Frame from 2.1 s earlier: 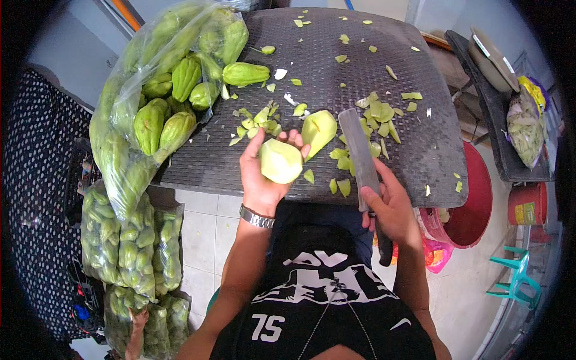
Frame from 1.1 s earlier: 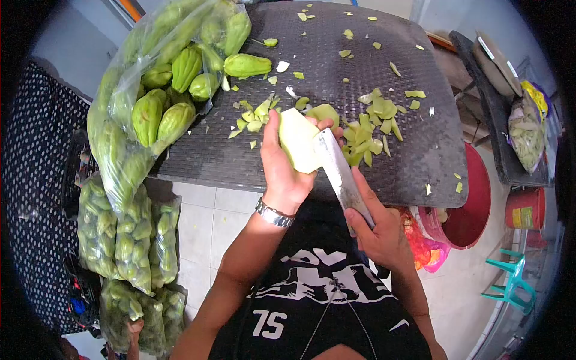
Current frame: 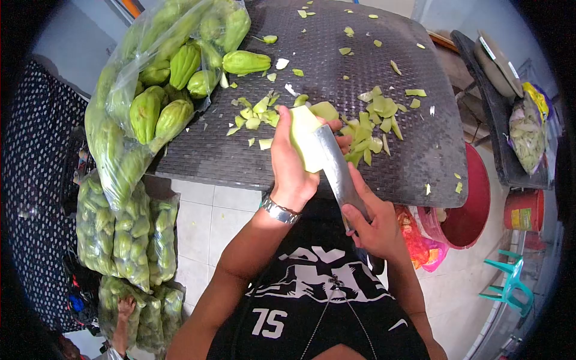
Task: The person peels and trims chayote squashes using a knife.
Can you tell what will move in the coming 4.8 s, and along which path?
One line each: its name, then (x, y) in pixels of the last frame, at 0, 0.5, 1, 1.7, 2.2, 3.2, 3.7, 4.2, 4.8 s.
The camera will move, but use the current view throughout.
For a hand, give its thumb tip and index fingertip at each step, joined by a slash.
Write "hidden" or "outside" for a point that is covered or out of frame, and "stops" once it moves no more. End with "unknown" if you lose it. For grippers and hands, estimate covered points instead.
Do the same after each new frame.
large kitchen knife with black handle: (345, 189) (344, 189) (339, 185) (324, 187) (326, 185) (360, 166) (386, 188) (404, 176) (400, 172)
peeled chayote half: (307, 139) (309, 142) (298, 136) (302, 137) (305, 142) (285, 142) (435, 133) hidden hidden
left hand: (278, 110)/(324, 119) (282, 112)/(323, 121) (266, 113)/(308, 113) (264, 118)/(302, 113) (263, 125)/(306, 119) (259, 121)/(277, 120) (448, 131)/(441, 131) (354, 117)/(346, 87) (321, 117)/(324, 98)
right hand: (347, 209)/(351, 166) (343, 210)/(348, 168) (351, 230)/(347, 187) (337, 217)/(332, 188) (340, 214)/(336, 186) (365, 196)/(371, 168) (379, 189)/(379, 170) (403, 182)/(393, 172) (401, 178)/(389, 171)

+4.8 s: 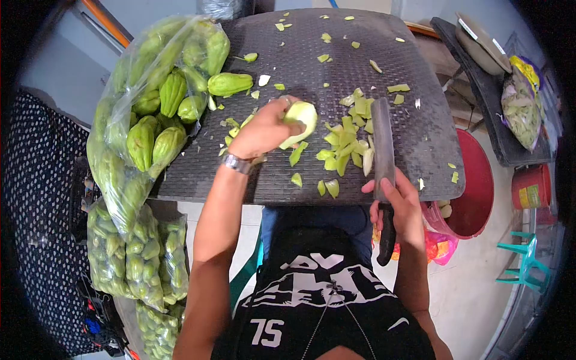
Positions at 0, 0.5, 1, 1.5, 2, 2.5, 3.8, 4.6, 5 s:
large kitchen knife with black handle: (384, 171) (359, 169) (328, 176) (310, 184) (306, 182) (308, 164) (359, 158) (335, 193) (325, 198)
peeled chayote half: (299, 122) (240, 127) (260, 136) (290, 148) (299, 155) (301, 164) (281, 158) stops
left hand: (302, 128)/(303, 109) (226, 116)/(239, 107) (239, 112)/(266, 108) (265, 131)/(278, 131) (278, 140)/(287, 135) (282, 151)/(289, 137) (257, 138)/(286, 132) (257, 131)/(287, 123) (254, 132)/(285, 124)
right hand: (385, 178)/(374, 171) (360, 179)/(347, 174) (334, 195)/(332, 162) (306, 205)/(326, 146) (304, 199)/(320, 137) (317, 186)/(322, 143) (368, 140)/(340, 147) (342, 211)/(342, 170) (332, 216)/(330, 175)

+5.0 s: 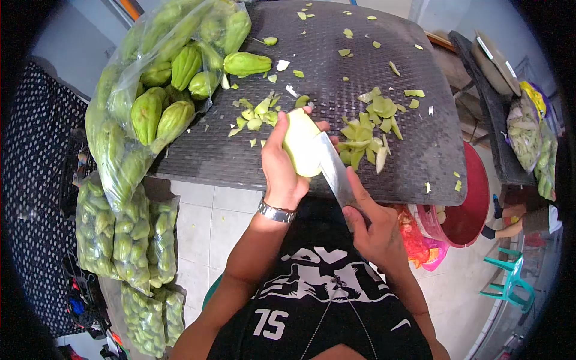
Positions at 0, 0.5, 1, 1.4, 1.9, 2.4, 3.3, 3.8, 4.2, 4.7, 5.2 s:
large kitchen knife with black handle: (344, 191) (341, 187) (351, 191) (371, 186) (327, 192) (322, 184) (321, 176) (322, 166) (342, 148) (350, 95) (343, 189)
peeled chayote half: (303, 143) (312, 146) (307, 138) (285, 131) (291, 136) (289, 133) (297, 145) (288, 145) (302, 145) (318, 157) (303, 140)
left hand: (277, 114)/(309, 110) (288, 116)/(318, 114) (276, 107)/(317, 108) (257, 107)/(287, 104) (260, 112)/(292, 107) (249, 112)/(286, 105) (252, 126)/(296, 118) (245, 123)/(280, 119) (281, 118)/(302, 120) (295, 125)/(327, 132) (277, 115)/(311, 110)
right hand: (348, 209)/(352, 168) (346, 204)/(349, 163) (354, 218)/(355, 175) (376, 217)/(376, 174) (335, 215)/(341, 166) (338, 215)/(333, 183) (337, 198)/(333, 170) (334, 192)/(335, 164) (347, 181)/(354, 152) (350, 122)/(363, 114) (357, 214)/(352, 185)

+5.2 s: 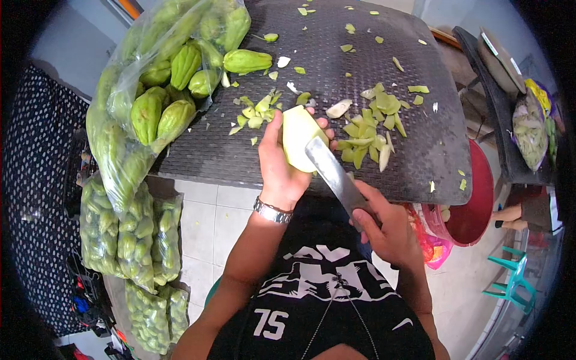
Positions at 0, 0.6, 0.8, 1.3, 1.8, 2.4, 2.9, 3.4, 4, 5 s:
large kitchen knife with black handle: (345, 189) (333, 192) (334, 193) (334, 190) (334, 193) (330, 188) (375, 171) (332, 181) (389, 177) (385, 173)
peeled chayote half: (303, 139) (297, 139) (295, 137) (302, 140) (301, 139) (300, 146) (304, 145) (296, 147) (288, 113) hidden
left hand: (277, 113)/(312, 108) (261, 118)/(296, 106) (257, 118)/(293, 104) (264, 120)/(298, 108) (262, 119)/(299, 107) (260, 131)/(292, 118) (280, 121)/(306, 121) (256, 125)/(297, 124) (270, 95)/(276, 92) (243, 72)/(255, 49)
right hand: (359, 214)/(355, 185) (351, 220)/(343, 188) (354, 220)/(345, 190) (355, 217)/(348, 185) (355, 220)/(345, 190) (351, 212)/(344, 181) (380, 182)/(369, 167) (345, 207)/(346, 172) (389, 186)/(385, 183) (384, 182)/(378, 181)

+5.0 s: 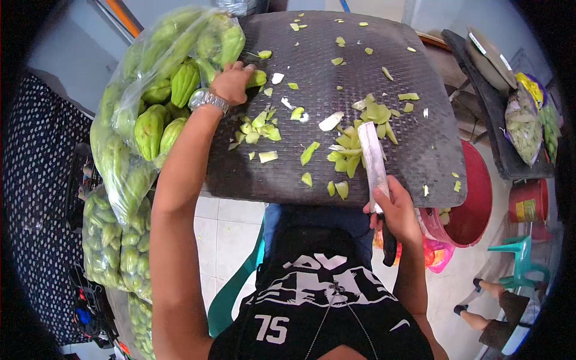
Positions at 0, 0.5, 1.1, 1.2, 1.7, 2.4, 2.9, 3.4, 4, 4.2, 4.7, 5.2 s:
large kitchen knife with black handle: (377, 180) (391, 181) (344, 185) (340, 188) (381, 134) (366, 123) (345, 148) (337, 197) (346, 177) (339, 174) (354, 146) (345, 183)
whole green chayote: (248, 79) (258, 77) (332, 165) (333, 166) (323, 175) (311, 165) (319, 173) (327, 175) (323, 181) (324, 180) (311, 172) (320, 178)
left hand: (239, 89)/(250, 66) (276, 86)/(264, 62) (344, 190)/(333, 159) (348, 193)/(344, 165) (345, 181)/(325, 162) (295, 144)/(329, 145) (333, 188)/(332, 150) (341, 187)/(325, 152) (338, 202)/(329, 162) (338, 207)/(330, 166) (326, 187)/(324, 155) (326, 192)/(329, 164)
right hand: (376, 189)/(372, 189) (392, 165)/(377, 188) (336, 210)/(372, 191) (333, 213)/(368, 192) (388, 148)/(399, 160) (377, 127)/(386, 154) (351, 160)/(370, 170) (327, 217)/(362, 198) (342, 191)/(372, 182) (338, 193)/(366, 187) (366, 156)/(368, 161) (340, 199)/(373, 190)

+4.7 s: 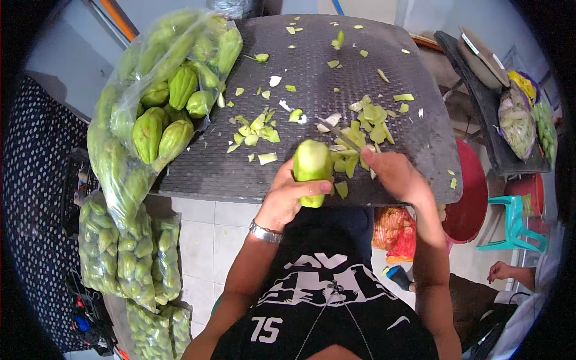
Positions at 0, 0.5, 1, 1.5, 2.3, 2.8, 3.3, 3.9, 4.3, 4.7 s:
large kitchen knife with black handle: (353, 146) (346, 182) (344, 195) (353, 148) (343, 177) (363, 146) (385, 163) (388, 165) (396, 161) (399, 163)
whole green chayote: (312, 172) (322, 178) (331, 177) (317, 177) (315, 183) (292, 169) (296, 176) (297, 184) (298, 187) (302, 184)
left hand: (328, 187)/(324, 156) (328, 192)/(329, 164) (331, 174)/(335, 160) (314, 176)/(325, 153) (295, 148)/(333, 159) (257, 144)/(308, 153) (259, 154)/(303, 154) (258, 156)/(300, 149) (266, 155)/(328, 168) (270, 145)/(322, 167)
right hand: (365, 155)/(366, 160) (343, 198)/(373, 188) (339, 215)/(369, 194) (362, 157)/(377, 173) (336, 192)/(363, 180) (370, 154)/(386, 173) (386, 164)/(393, 190) (389, 167)/(400, 188) (399, 160)/(401, 187) (401, 160)/(403, 188)

